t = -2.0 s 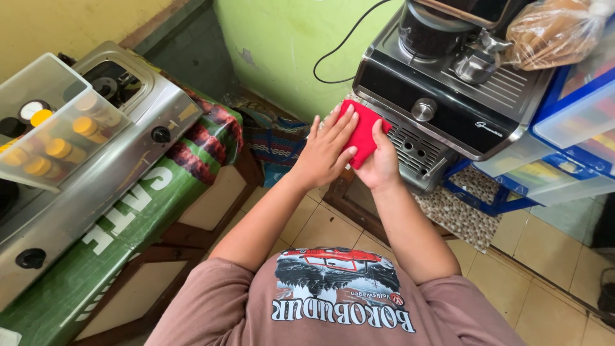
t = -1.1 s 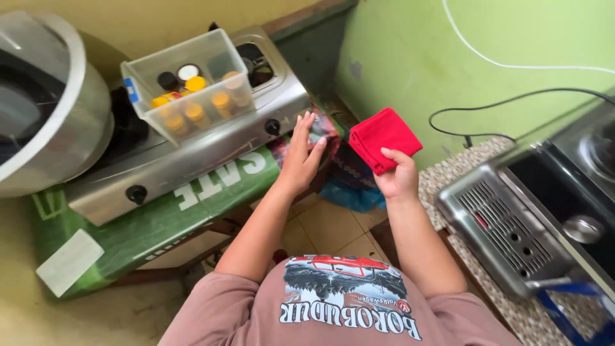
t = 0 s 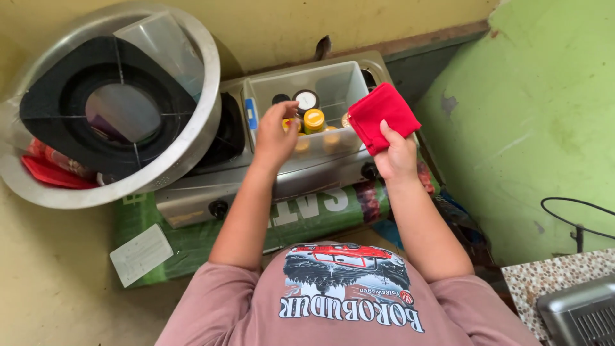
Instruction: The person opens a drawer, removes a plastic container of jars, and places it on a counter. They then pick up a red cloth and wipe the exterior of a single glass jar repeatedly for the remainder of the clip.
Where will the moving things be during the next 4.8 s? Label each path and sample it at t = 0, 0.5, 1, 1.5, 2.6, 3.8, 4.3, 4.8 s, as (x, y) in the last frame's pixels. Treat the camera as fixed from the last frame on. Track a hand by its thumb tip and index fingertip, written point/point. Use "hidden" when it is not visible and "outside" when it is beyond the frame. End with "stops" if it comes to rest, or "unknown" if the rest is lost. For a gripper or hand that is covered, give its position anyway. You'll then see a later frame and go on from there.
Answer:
red folded cloth: (382, 117) (351, 90) (345, 89) (345, 89) (346, 91) stops
spice bottle with yellow cap: (290, 124) (292, 127) (292, 123) (290, 106) (285, 111) (277, 114) stops
left hand: (297, 124)/(299, 105) (286, 132)/(291, 126) (281, 138)/(293, 127) (295, 117)/(293, 101) (284, 122)/(283, 107) (312, 135)/(324, 116) (312, 134)/(326, 118) (302, 104)/(316, 101)
right hand: (384, 123)/(393, 112) (349, 96)/(356, 90) (342, 92)/(349, 85) (341, 93)/(348, 86) (342, 95)/(350, 87) (348, 93)/(353, 87) stops

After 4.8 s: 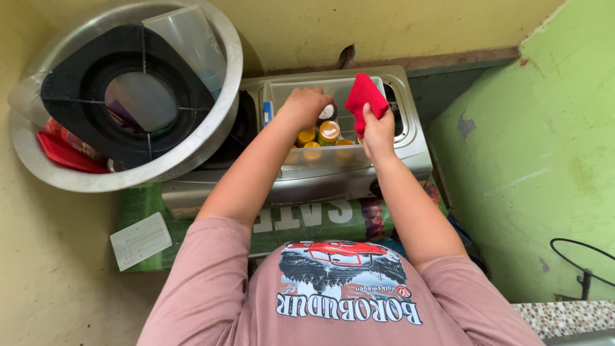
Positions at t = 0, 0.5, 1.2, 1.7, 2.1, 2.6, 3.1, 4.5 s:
red folded cloth: (365, 101) (362, 105) (369, 100) (388, 110) (423, 163) (509, 211) (574, 321) outside
glass jar with dark lid and white label: (327, 111) (328, 116) (328, 98) (360, 114) (404, 149) (478, 207) outside outside
left hand: (314, 109)/(328, 106) (330, 107)/(334, 114) (309, 108)/(331, 79) (350, 141)/(356, 90) (406, 187)/(396, 123) (447, 222)/(458, 175) (537, 311)/(567, 272) outside
right hand: (367, 102)/(368, 100) (364, 107)/(366, 105) (366, 105)/(373, 99) (392, 116)/(389, 116) (423, 151)/(403, 144) (481, 213)/(530, 197) (540, 330)/(591, 299) outside

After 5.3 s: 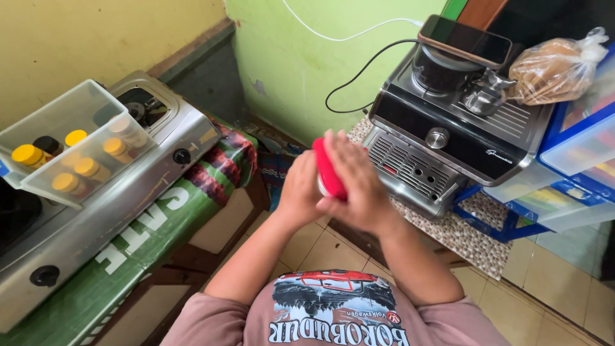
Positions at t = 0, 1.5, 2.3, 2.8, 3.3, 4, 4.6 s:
red folded cloth: (328, 169) (298, 172) (292, 152) (280, 170) (286, 155) (273, 144) (278, 145)
glass jar with dark lid and white label: (322, 181) hidden (281, 169) (266, 166) (268, 163) (276, 172) (274, 168)
left hand: (335, 187)/(327, 157) (317, 183)/(300, 151) (299, 186)/(276, 146) (286, 180)/(260, 145) (283, 181)/(259, 146) (294, 181)/(272, 150) (292, 185)/(268, 149)
right hand: (314, 210)/(324, 142) (287, 205)/(285, 156) (289, 170)/(284, 133) (279, 193)/(267, 158) (280, 165)/(276, 138) (269, 157)/(263, 128) (279, 155)/(266, 129)

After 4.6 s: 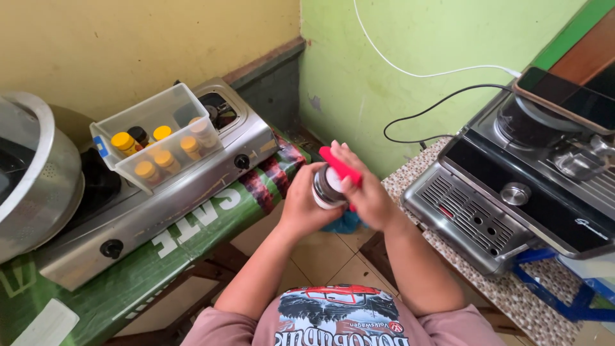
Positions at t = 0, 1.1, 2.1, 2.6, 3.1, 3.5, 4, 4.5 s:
red folded cloth: (341, 168) (345, 171) (330, 187) (396, 164) (364, 192) (375, 186) (375, 187) (422, 178)
glass jar with dark lid and white label: (329, 187) (331, 189) (338, 181) (341, 178) (350, 206) (359, 179) (358, 174) (386, 197)
left hand: (343, 208)/(327, 167) (348, 206)/(334, 168) (339, 197)/(323, 170) (343, 167)/(332, 151) (352, 159)/(363, 159) (351, 143)/(373, 158) (347, 144)/(363, 154) (371, 167)/(386, 159)
right hand: (342, 179)/(331, 149) (338, 191)/(338, 155) (302, 236)/(315, 169) (398, 175)/(396, 145) (342, 213)/(351, 172) (354, 213)/(369, 169) (351, 209)/(374, 166) (387, 195)/(435, 149)

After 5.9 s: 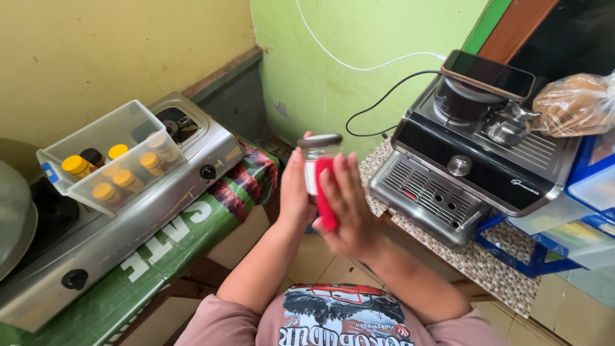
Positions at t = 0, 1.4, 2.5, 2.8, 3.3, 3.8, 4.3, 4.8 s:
red folded cloth: (325, 192) (341, 175) (377, 160) (326, 200) (368, 165) (365, 177) (330, 198) (362, 172)
glass jar with dark lid and white label: (318, 163) (314, 175) (349, 174) (328, 160) (344, 196) (338, 190) (316, 173) (339, 197)
left hand: (296, 152)/(308, 134) (287, 155)/(305, 142) (355, 193)/(337, 152) (318, 163)/(305, 132) (340, 184)/(336, 153) (324, 180)/(326, 150) (297, 167)/(300, 142) (323, 182)/(328, 157)
right hand: (311, 223)/(320, 172) (326, 198)/(342, 147) (351, 173)/(383, 134) (308, 230)/(319, 185) (354, 183)/(373, 134) (350, 201)/(371, 147) (314, 220)/(329, 177) (354, 188)/(373, 142)

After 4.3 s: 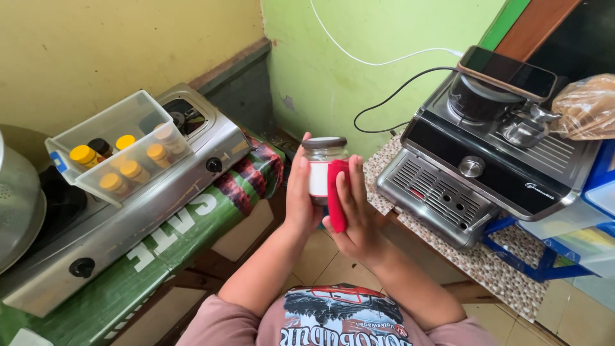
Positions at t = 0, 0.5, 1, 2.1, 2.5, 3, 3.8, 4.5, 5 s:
red folded cloth: (337, 194) (371, 168) (382, 159) (348, 178) (361, 170) (306, 183) (164, 219) (196, 200) (155, 239)
glass jar with dark lid and white label: (323, 168) (346, 193) (355, 189) (332, 183) (340, 200) (289, 196) (162, 210) (177, 230) (168, 197)
left hand: (304, 162)/(308, 136) (331, 178)/(336, 152) (339, 177)/(343, 145) (336, 176)/(324, 147) (331, 195)/(325, 167) (268, 191)/(264, 162) (128, 210)/(127, 176) (154, 227)/(170, 188) (147, 205)/(144, 172)
right hand: (320, 216)/(337, 173) (362, 184)/(383, 138) (372, 177)/(387, 130) (334, 197)/(345, 151) (352, 192)/(362, 142) (296, 212)/(309, 157) (153, 254)/(158, 196) (173, 243)/(200, 165) (145, 280)/(141, 227)

